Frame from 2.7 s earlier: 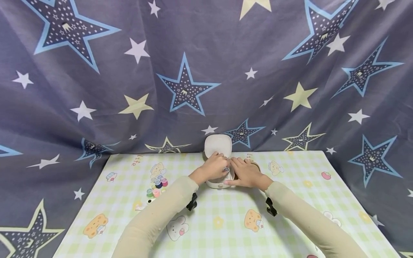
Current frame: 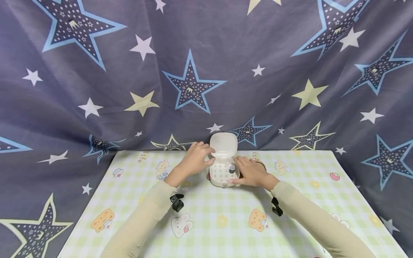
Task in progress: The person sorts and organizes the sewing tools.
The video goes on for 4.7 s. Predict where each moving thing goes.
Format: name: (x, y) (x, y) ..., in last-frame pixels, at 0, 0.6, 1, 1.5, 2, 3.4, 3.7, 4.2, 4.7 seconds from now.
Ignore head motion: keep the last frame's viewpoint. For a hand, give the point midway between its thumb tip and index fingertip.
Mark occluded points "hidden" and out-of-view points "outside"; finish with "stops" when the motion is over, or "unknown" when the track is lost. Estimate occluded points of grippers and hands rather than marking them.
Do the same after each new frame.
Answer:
magenta thread spool: hidden hidden hidden (168, 177) (169, 177) (174, 177) (178, 174) (190, 171) (201, 168)
left hand: (210, 156) (182, 163) (170, 172) (166, 176) (164, 178) (170, 176) (173, 174) (184, 171) (195, 168)

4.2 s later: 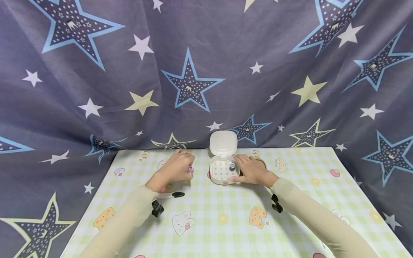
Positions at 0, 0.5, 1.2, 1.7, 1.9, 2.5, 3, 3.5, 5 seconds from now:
magenta thread spool: (190, 169) (201, 167) (205, 167) (207, 168) (208, 169) (217, 166) (222, 165) (224, 165) (226, 167)
left hand: (184, 170) (195, 166) (200, 167) (202, 167) (202, 167) (211, 166) (217, 165) (219, 165) (224, 164)

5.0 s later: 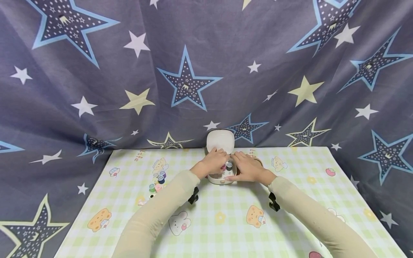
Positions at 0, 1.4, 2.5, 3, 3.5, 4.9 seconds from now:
left hand: (221, 164) (221, 162) (183, 160) (163, 168) (157, 172) (163, 172)

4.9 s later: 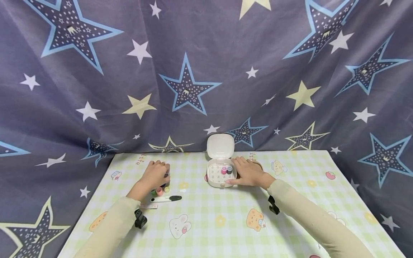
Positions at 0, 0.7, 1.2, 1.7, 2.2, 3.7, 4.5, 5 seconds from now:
purple thread spool: (166, 176) (171, 173) (187, 167) (203, 164) (214, 164) (218, 168) stops
left hand: (164, 175) (170, 171) (186, 167) (201, 164) (212, 164) (215, 168) stops

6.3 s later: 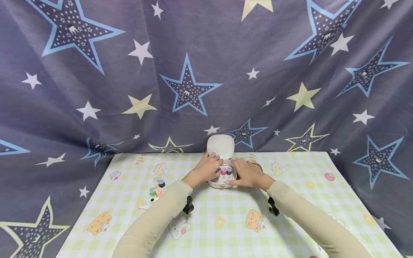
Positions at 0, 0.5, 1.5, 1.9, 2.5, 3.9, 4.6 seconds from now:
left hand: (215, 168) (212, 166) (172, 161) (161, 169) (158, 186) (154, 189) (155, 189)

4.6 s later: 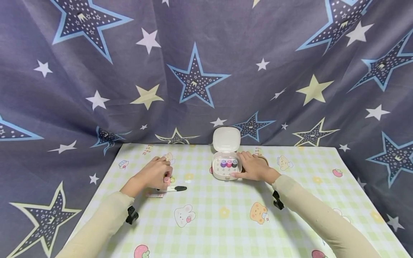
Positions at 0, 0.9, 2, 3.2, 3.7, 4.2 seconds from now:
light pink thread spool: (166, 180) (175, 171) (211, 159) hidden hidden hidden
left hand: (161, 180) (170, 170) (206, 158) (214, 158) stops

